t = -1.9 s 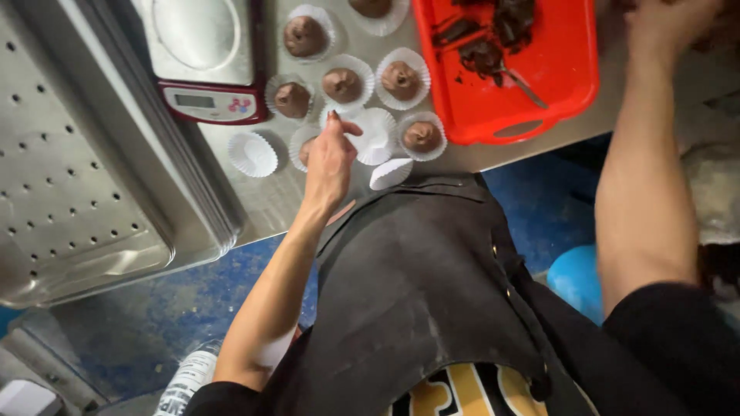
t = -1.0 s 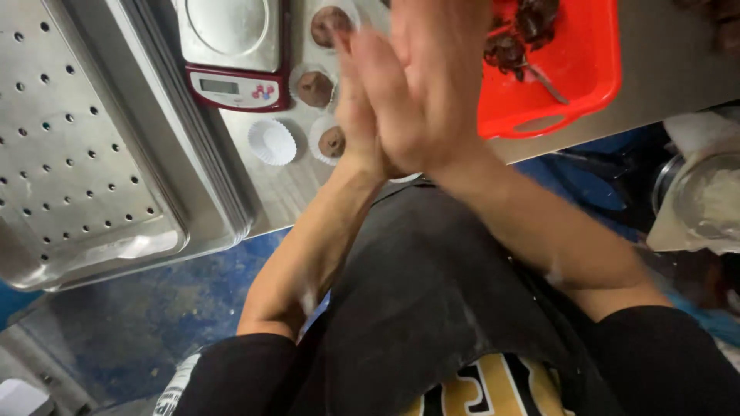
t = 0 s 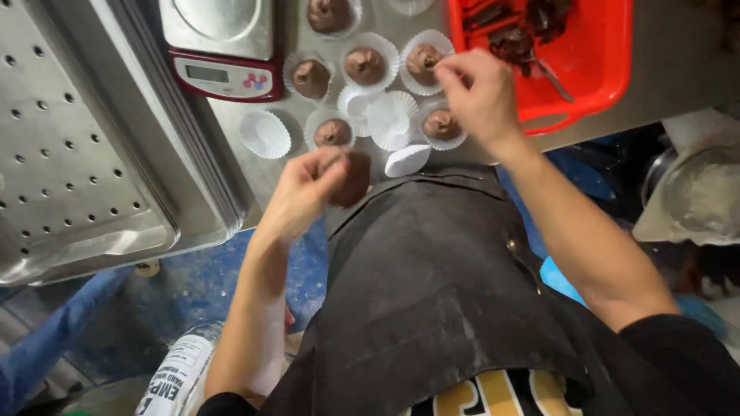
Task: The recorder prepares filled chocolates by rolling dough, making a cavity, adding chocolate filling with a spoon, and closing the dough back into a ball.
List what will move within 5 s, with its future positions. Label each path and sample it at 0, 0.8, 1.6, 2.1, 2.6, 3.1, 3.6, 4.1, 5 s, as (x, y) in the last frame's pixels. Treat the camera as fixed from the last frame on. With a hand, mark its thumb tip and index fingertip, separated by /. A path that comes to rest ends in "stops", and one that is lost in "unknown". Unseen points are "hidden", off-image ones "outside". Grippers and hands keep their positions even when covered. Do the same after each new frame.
metal spoon: (548, 74) (548, 74) (525, 53) (511, 52) (526, 60) (515, 66) (523, 49) (534, 52) (548, 48)
brown chocolate dough piece: (347, 178) (370, 126) (401, 122) (451, 73) (429, 44) (414, 48) (419, 62) (417, 74) (437, 79)
left hand: (350, 170)/(362, 166) (360, 117)/(366, 97) (396, 120)/(405, 101) (431, 57)/(448, 47) (402, 30)/(433, 21) (395, 43)/(409, 24) (403, 55)/(420, 28) (415, 77)/(416, 43) (445, 93)/(446, 49)
right hand: (441, 70)/(442, 66) (428, 64)/(436, 54) (535, 70)/(542, 69) (527, 75)/(523, 73) (539, 103)/(531, 76) (536, 88)/(518, 89) (528, 78)/(524, 64) (536, 65)/(542, 44) (468, 88)/(475, 78)

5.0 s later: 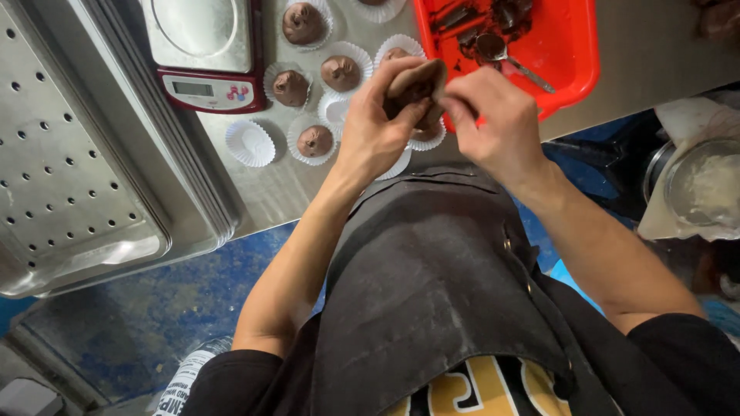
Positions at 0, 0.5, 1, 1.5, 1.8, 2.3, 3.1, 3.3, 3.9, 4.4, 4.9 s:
brown chocolate dough piece: (417, 90) (429, 105) (429, 102) (430, 107) (428, 103) (412, 107) (414, 104) (416, 94) (414, 103) (406, 115) (350, 140)
left hand: (426, 104)/(424, 62) (431, 113)/(439, 81) (422, 115)/(428, 79) (423, 109)/(431, 73) (390, 76)/(427, 72) (363, 101)/(410, 70) (356, 69)/(427, 66) (355, 77)/(427, 62) (371, 78)/(433, 75) (361, 93)/(422, 71) (307, 117)/(358, 92)
right hand: (449, 98)/(455, 88) (451, 110)/(455, 88) (448, 114)/(456, 105) (435, 123)/(438, 98) (435, 118)/(442, 93) (434, 109)/(433, 96) (439, 111)/(441, 97) (439, 99)/(449, 77) (432, 102)/(439, 92) (423, 116)/(429, 106) (355, 157)/(327, 115)

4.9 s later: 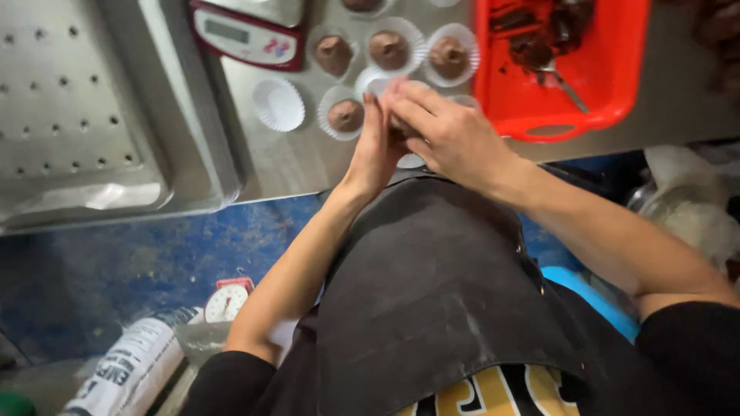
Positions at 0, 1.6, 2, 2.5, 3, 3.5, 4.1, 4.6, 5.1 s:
metal spoon: (560, 81) (560, 81) (560, 81) (560, 81) (560, 81) (560, 81) (560, 81) (548, 75) (538, 75)
brown chocolate dough piece: hidden outside (669, 3) (587, 36) (455, 87) (440, 129) (445, 81) (444, 93) (427, 99)
left hand: (357, 96)/(409, 82) (379, 91)/(391, 42) (399, 134)/(425, 59) (380, 22)/outside outside (437, 12)/(514, 34) (433, 69)/(453, 69) (424, 83)/(450, 69) (412, 78)/(435, 73)
right hand: (405, 145)/(392, 96) outside outside (422, 76)/(450, 6) (469, 64)/outside (475, 108)/(493, 62) (499, 94)/(511, 41) (568, 80)/(564, 73) (560, 97)/(566, 100)

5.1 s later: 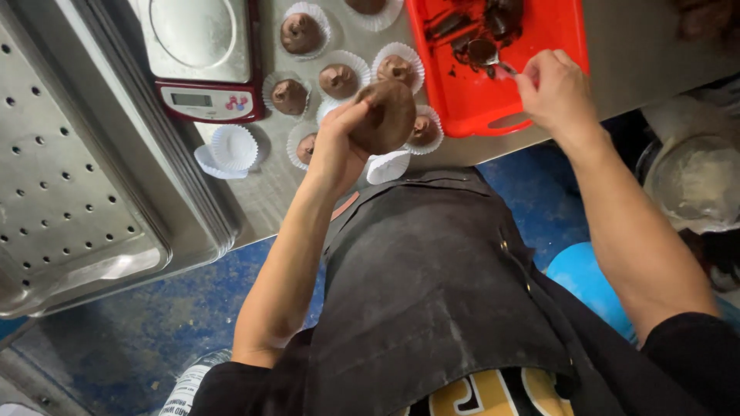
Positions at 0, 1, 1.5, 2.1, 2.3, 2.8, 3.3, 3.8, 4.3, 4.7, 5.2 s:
metal spoon: (497, 62) (523, 49) (504, 60) (485, 64) (520, 60) (501, 57) stops
brown chocolate dough piece: (384, 117) (448, 109) (441, 92) (426, 39) (406, 35) (411, 58) (432, 83) (433, 98) (428, 113) (429, 94) (430, 107)
left hand: (364, 102)/(387, 91) (448, 93)/(459, 94) (426, 71)/(444, 67) (391, 32)/(422, 22) (375, 30)/(400, 17) (395, 58)/(404, 27) (434, 84)/(439, 52) (439, 95)/(451, 66) (439, 105)/(451, 82) (419, 88)/(432, 59) (426, 97)/(438, 74)
right hand: (524, 79)/(531, 80) (530, 78)/(526, 55) (525, 85)/(507, 71) (507, 109)/(498, 74) (528, 96)/(526, 76) (497, 72)/(493, 60) (462, 83)/(479, 63) (466, 99)/(471, 79) (451, 118)/(453, 104) (451, 102)/(461, 84) (443, 103)/(452, 94)

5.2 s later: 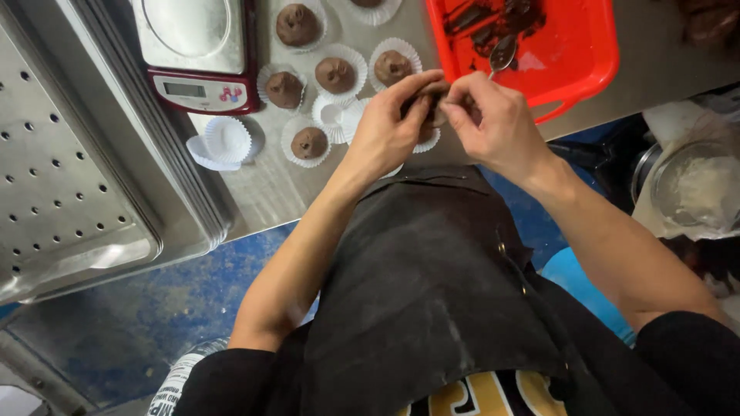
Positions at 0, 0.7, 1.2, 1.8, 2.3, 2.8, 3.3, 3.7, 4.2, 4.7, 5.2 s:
brown chocolate dough piece: (432, 105) (429, 96) (432, 101) (419, 87) (420, 110) (421, 88) (421, 96) (418, 99) (394, 121) (314, 134) (249, 142)
left hand: (429, 95)/(442, 71) (398, 77)/(425, 73) (413, 77)/(436, 74) (372, 88)/(421, 58) (369, 69)/(445, 79) (371, 58)/(431, 56) (381, 63)/(442, 70) (386, 75)/(434, 57) (346, 96)/(412, 77) (267, 143)/(298, 116) (232, 155)/(261, 134)
right hand: (447, 102)/(456, 93) (445, 109)/(456, 86) (440, 113)/(449, 92) (442, 96)/(448, 79) (443, 116)/(445, 96) (442, 90)/(447, 79) (437, 103)/(446, 84) (431, 104)/(436, 83) (420, 122)/(404, 111) (328, 152)/(308, 119) (269, 157)/(246, 136)

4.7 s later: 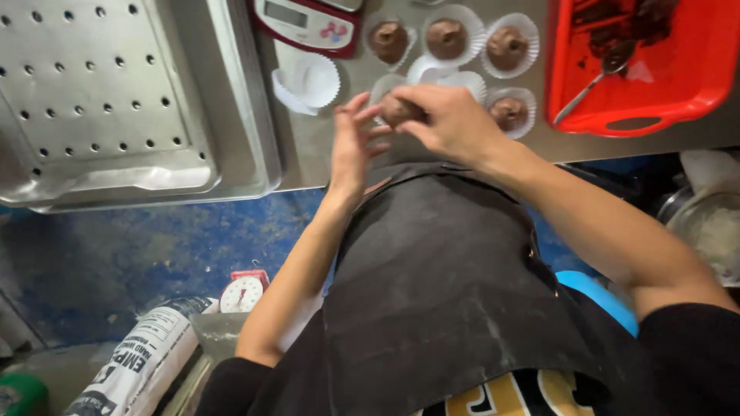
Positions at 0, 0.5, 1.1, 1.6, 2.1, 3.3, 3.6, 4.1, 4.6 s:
metal spoon: (594, 82) (594, 82) (594, 82) (594, 82) (594, 82) (594, 82) (594, 82) (594, 82) (563, 72)
brown chocolate dough piece: (400, 110) (316, 106) (429, 101) outside outside stops
brown chocolate dough piece: hidden hidden hidden hidden hidden (491, 92) (510, 86) (542, 75) (485, 71)
white paper cup: (314, 80) (307, 101) (421, 91) outside outside stops
stack of white paper cups: (306, 86) (286, 96) (313, 70) (321, 49) stops
left hand: (339, 110)/(367, 93) (286, 117)/(315, 103) (276, 90)/(294, 83) (286, 112)/(278, 102) (315, 75)/(299, 53) outside outside outside/(540, 5) (477, 70)/(485, 67)
right hand: (401, 132)/(392, 94) (327, 126)/(311, 100) (425, 114)/(429, 80) (501, 3)/outside unknown

